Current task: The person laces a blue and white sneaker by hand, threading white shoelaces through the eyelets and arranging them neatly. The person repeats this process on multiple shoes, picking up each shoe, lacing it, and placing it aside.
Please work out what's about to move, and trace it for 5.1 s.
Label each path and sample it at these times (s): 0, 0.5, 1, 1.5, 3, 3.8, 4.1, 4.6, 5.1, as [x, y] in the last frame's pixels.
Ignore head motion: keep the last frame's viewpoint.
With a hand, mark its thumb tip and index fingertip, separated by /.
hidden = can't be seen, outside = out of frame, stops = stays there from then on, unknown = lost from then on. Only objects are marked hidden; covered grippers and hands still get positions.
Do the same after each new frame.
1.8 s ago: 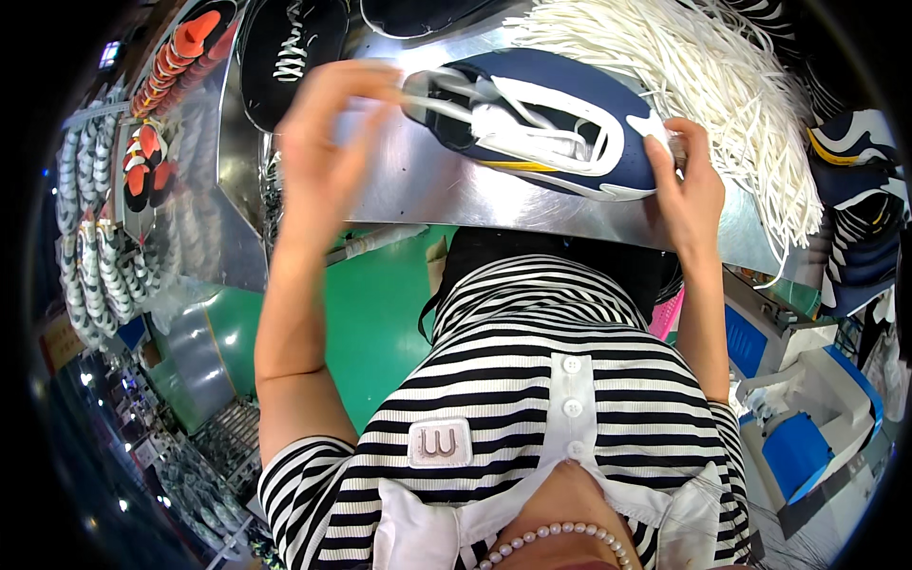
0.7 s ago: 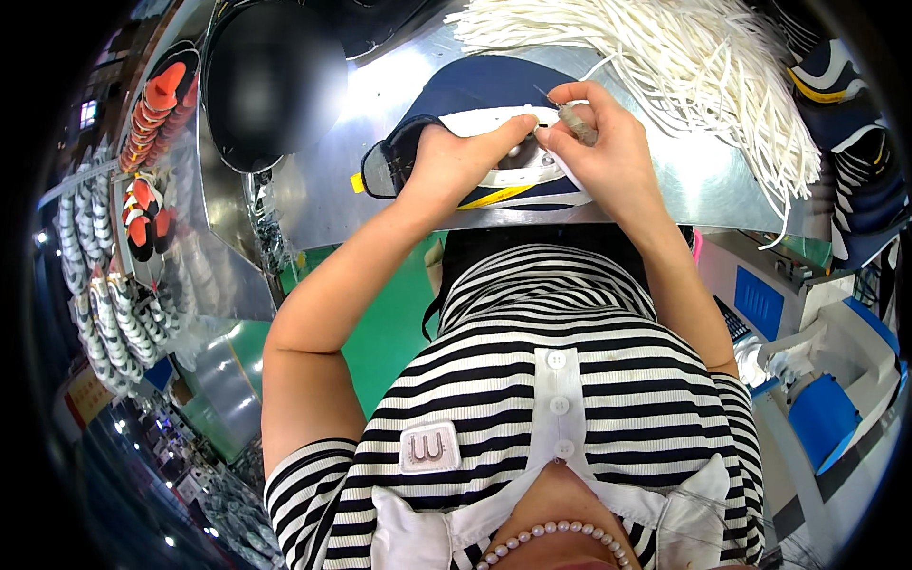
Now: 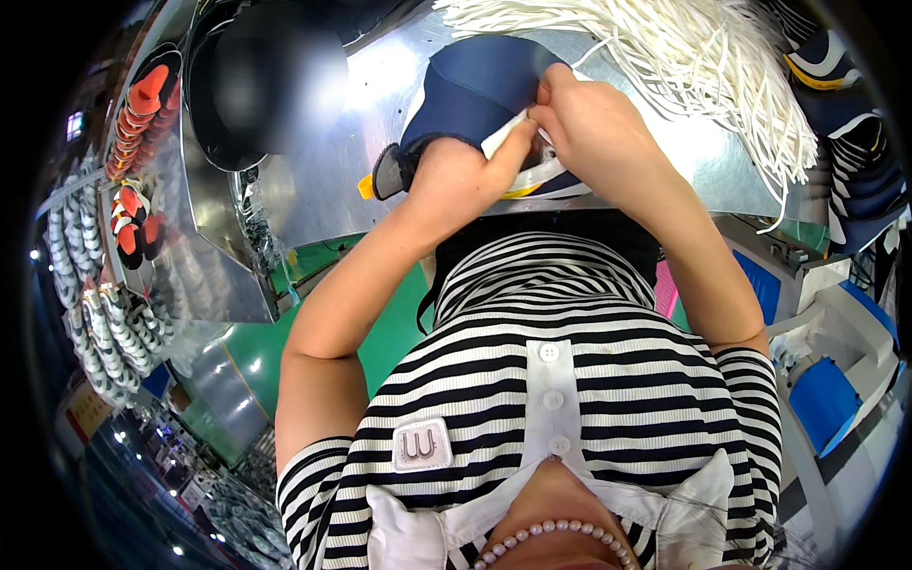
navy and white sneaker upper: [482, 111] [478, 112] [469, 128] [478, 130] [484, 138] [470, 153] [473, 153] [483, 144] [475, 117]
white shoelace: [542, 168] [538, 132] [372, 114] [531, 131] [526, 143] [510, 157] [514, 166] [517, 163] [524, 95]
lacing awl with wrapped handle: [582, 108] [544, 72] [543, 58] hidden [582, 62] [555, 132] [559, 145] [580, 146] [604, 137]
left hand: [528, 123]/[530, 126] [523, 115]/[512, 96] [129, 297]/[127, 245] [503, 155]/[472, 127] [515, 195]/[497, 166] [489, 149]/[460, 128] [490, 154]/[464, 132] [481, 148]/[465, 118] [498, 168]/[461, 107]
right hand: [540, 108]/[550, 102] [544, 76]/[542, 64] [536, 66]/[545, 56] [556, 139]/[554, 114] [564, 81]/[550, 54] [518, 137]/[521, 107] [520, 151]/[529, 134] [543, 153]/[555, 126] [583, 133]/[591, 119]

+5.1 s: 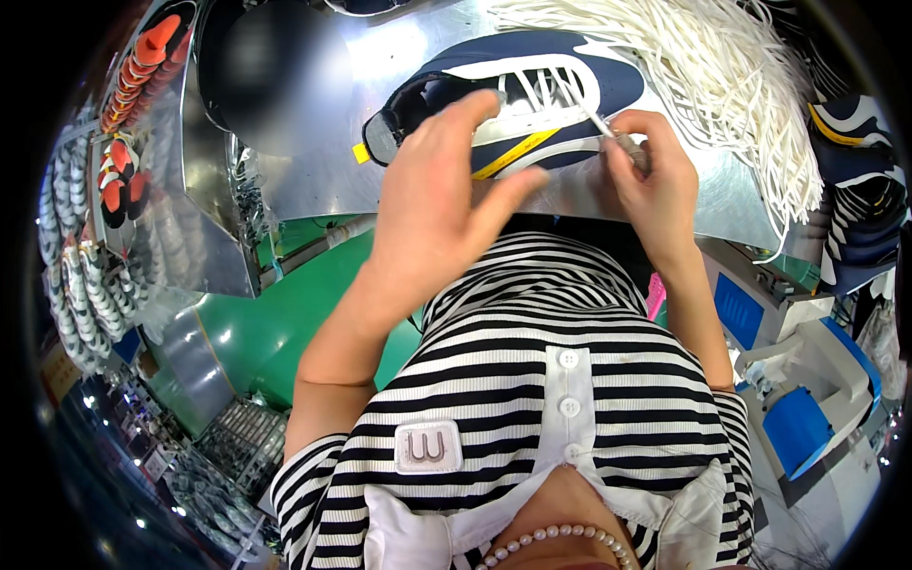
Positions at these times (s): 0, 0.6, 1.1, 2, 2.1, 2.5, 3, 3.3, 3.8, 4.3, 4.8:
navy and white sneaker upper: [513, 108] [513, 72] [517, 54] [510, 97] [511, 98] [509, 98] [508, 100] [509, 112] [503, 119] [514, 121] [498, 133]
white shoelace: [559, 94] [578, 111] [588, 117] [562, 96] [564, 97] [572, 95] [577, 99] [580, 144] [548, 180] [590, 140] [539, 130]
lacing awl with wrapped handle: [631, 150] [650, 170] [594, 184] [602, 101] [604, 102] [605, 108] [602, 155] [603, 162] [564, 133] [567, 106] [570, 78]
left hand: [527, 164]/[501, 96] [534, 121]/[523, 99] [540, 134]/[532, 106] [549, 144]/[519, 115] [549, 144]/[521, 115] [553, 134]/[524, 117] [557, 139]/[531, 123] [555, 166]/[541, 154] [528, 172]/[524, 166] [536, 182]/[531, 170] [520, 119]/[485, 83]
right hand: [611, 142]/[622, 130] [610, 166]/[614, 148] [586, 211]/[573, 217] [568, 92]/[572, 79] [571, 93]/[577, 82] [579, 106]/[591, 79] [585, 154]/[595, 148] [581, 168]/[595, 153] [562, 145]/[558, 129] [741, 27]/[734, 5] [526, 91]/[530, 77]

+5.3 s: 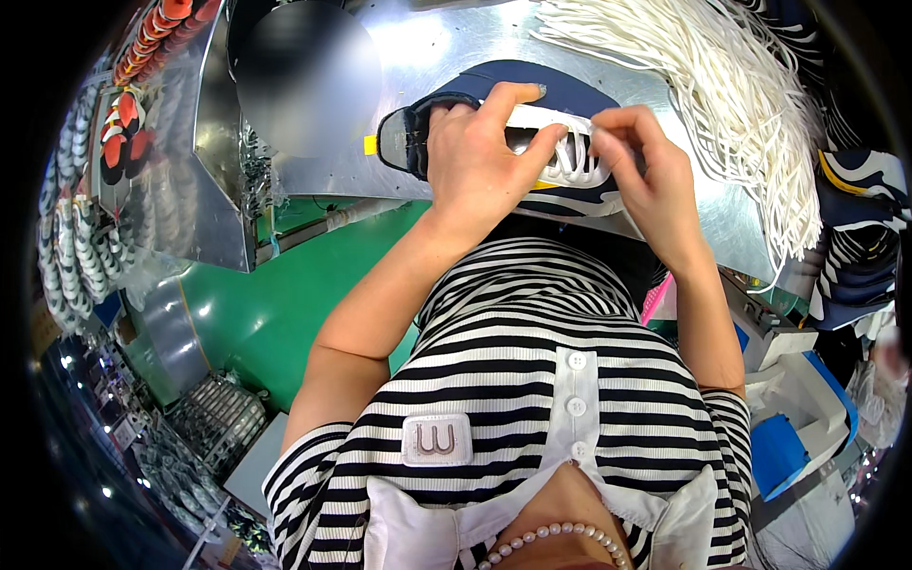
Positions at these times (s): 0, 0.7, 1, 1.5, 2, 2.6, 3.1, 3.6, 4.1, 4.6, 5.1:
navy and white sneaker upper: [527, 140] [515, 136] [537, 151] [531, 150] [527, 147] [546, 126] [541, 133] [545, 126] [545, 118] [542, 124] [545, 172]
white shoelace: [573, 154] [534, 161] [572, 164] [571, 158] [547, 154] [575, 125] [587, 142] [585, 121] [585, 119] [584, 125] [588, 189]
lacing awl with wrapped handle: [627, 148] [638, 127] [642, 120] [655, 120] [564, 155] [575, 212] [656, 202] [611, 153] [601, 185] [590, 164] [634, 118]
left hand: [557, 133]/[532, 97] [522, 132]/[523, 102] [539, 136]/[532, 100] [548, 156]/[536, 99] [547, 148]/[537, 100] [564, 91]/[544, 66] [541, 164]/[533, 138] [552, 160]/[539, 136] [555, 157]/[545, 131] [557, 180]/[563, 153] [527, 220]/[526, 190]
right hand: [594, 137]/[601, 125] [547, 133]/[557, 105] [612, 115]/[610, 101] [620, 115]/[625, 91] [569, 156]/[560, 140] [549, 202]/[547, 185] [620, 186]/[608, 179] [572, 139]/[567, 141] [590, 182]/[597, 177] [572, 165]/[579, 169] [621, 114]/[628, 98]

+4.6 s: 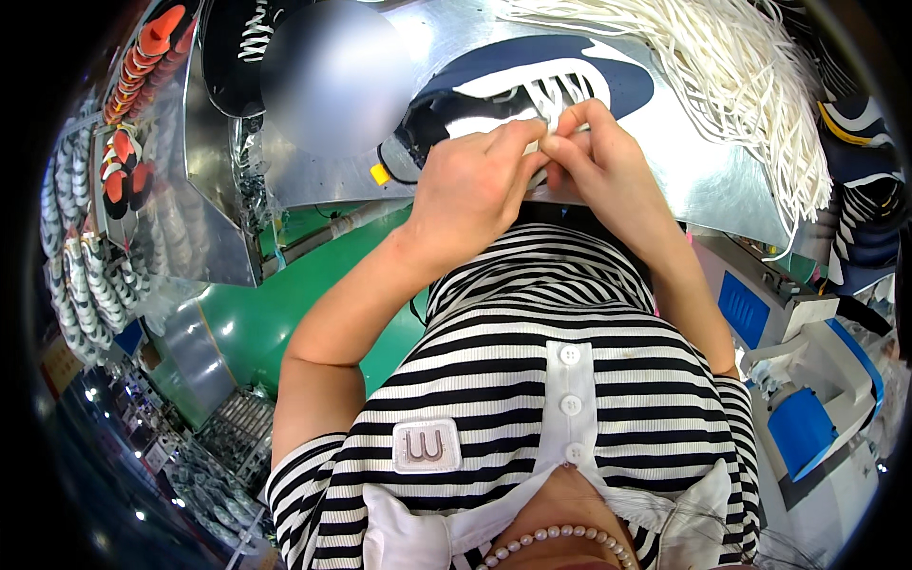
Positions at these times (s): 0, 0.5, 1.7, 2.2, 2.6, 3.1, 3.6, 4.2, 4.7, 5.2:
navy and white sneaker upper: [516, 105] [528, 155] [268, 11] [254, 27] stops
white shoelace: [559, 100] [574, 165] [266, 23] [251, 20] stops
lacing awl with wrapped handle: [573, 140] [614, 87] [591, 41] [704, 79] [624, 77] [585, 113] [591, 110] [594, 125] [601, 81] [605, 45]
navy and white sneaker upper: hidden hidden outside outside [456, 85] [469, 139] [483, 87] [471, 95] [468, 151] [474, 97]
white shoelace: hidden hidden hidden [635, 119] [595, 124] [539, 73] [548, 65] [540, 83] [546, 129] [562, 144]
left hand: [539, 160]/[541, 132] [515, 206]/[509, 175] outside outside [563, 174]/[565, 128] [513, 98]/[493, 144] [516, 79]/[545, 91] [521, 101]/[524, 88] [530, 127]/[536, 107] [499, 93]/[498, 90]
right hand: [553, 144]/[563, 147] [599, 84]/[605, 68] [578, 43]/[582, 34] [676, 86]/[674, 69] [613, 87]/[613, 88] [552, 106]/[548, 108] [555, 105]/[550, 106] [573, 125]/[581, 108] [546, 104]/[558, 89] [550, 71]/[571, 36]

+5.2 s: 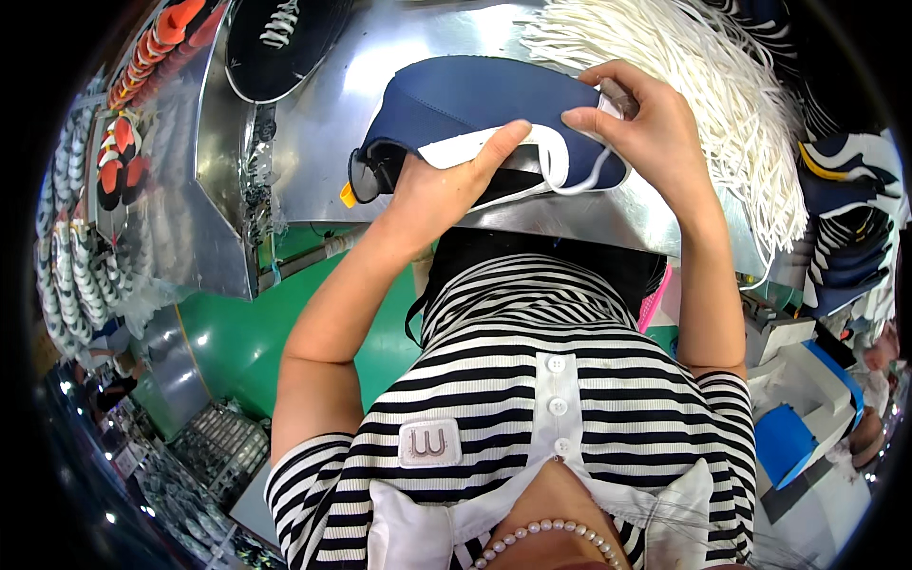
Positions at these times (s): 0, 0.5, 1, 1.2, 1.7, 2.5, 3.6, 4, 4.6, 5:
lacing awl with wrapped handle: [618, 97] [593, 119] [661, 218] [655, 299] [645, 138] [616, 175] [655, 117] [645, 130] [670, 134] [661, 144]
navy and white sneaker upper: [487, 131] [484, 120] [384, 31] [379, 9] [510, 120] [513, 125] [490, 106] [497, 123] [521, 118] [526, 112]
white shoelace: [573, 185] [557, 135] [555, 90] [567, 112] [609, 152] [565, 113] [533, 225] [534, 204] [361, 110] [561, 130]
left hand: [525, 135]/[520, 131] [519, 170]/[516, 149] [426, 77]/[412, 53] [391, 6]/outside [531, 149]/[521, 133] [555, 129]/[534, 124] [526, 157]/[524, 154] [506, 128]/[505, 125] [189, 143]/[185, 142] [548, 95]/[543, 81]
right hand: [568, 117]/[588, 85] [556, 132]/[574, 112] [634, 219]/[641, 213] [642, 297]/[645, 287] [611, 143]/[606, 128] [589, 157]/[595, 156] [602, 122]/[629, 94] [601, 121]/[624, 107] [633, 117]/[643, 109] [616, 125]/[614, 102]

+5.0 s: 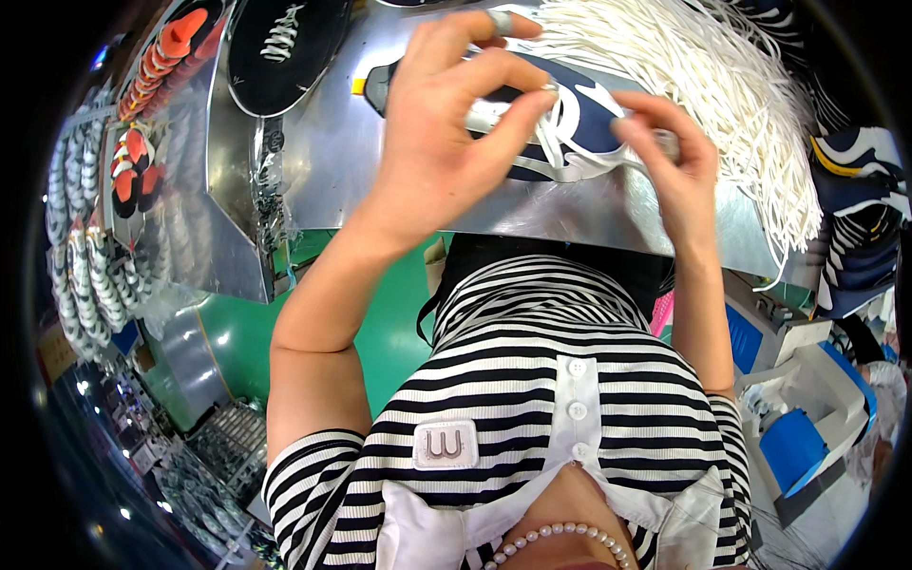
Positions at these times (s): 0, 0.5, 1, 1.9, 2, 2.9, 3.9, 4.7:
lacing awl with wrapped handle: [663, 144] [579, 104] [580, 109] hidden hidden hidden [617, 95] [584, 205]
navy and white sneaker upper: [520, 117] [501, 110] [497, 129] [501, 123] [501, 124] [510, 129] [520, 145] [526, 146]
white shoelace: [553, 135] [536, 132] [550, 144] [550, 172] [551, 174] [570, 178] [558, 166] [554, 161]
left hand: [538, 100]/[532, 86] [538, 107]/[533, 87] [535, 94]/[520, 126] [541, 136]/[543, 140] [536, 131]/[540, 142] [548, 135]/[551, 151] [520, 198]/[517, 186] [541, 191]/[523, 167]
right hand: [615, 126]/[612, 103] [539, 103]/[539, 108] [543, 116]/[562, 94] [556, 125]/[567, 112] [559, 125]/[569, 112] [565, 133]/[575, 130] [603, 89]/[597, 74] [571, 201]/[582, 183]

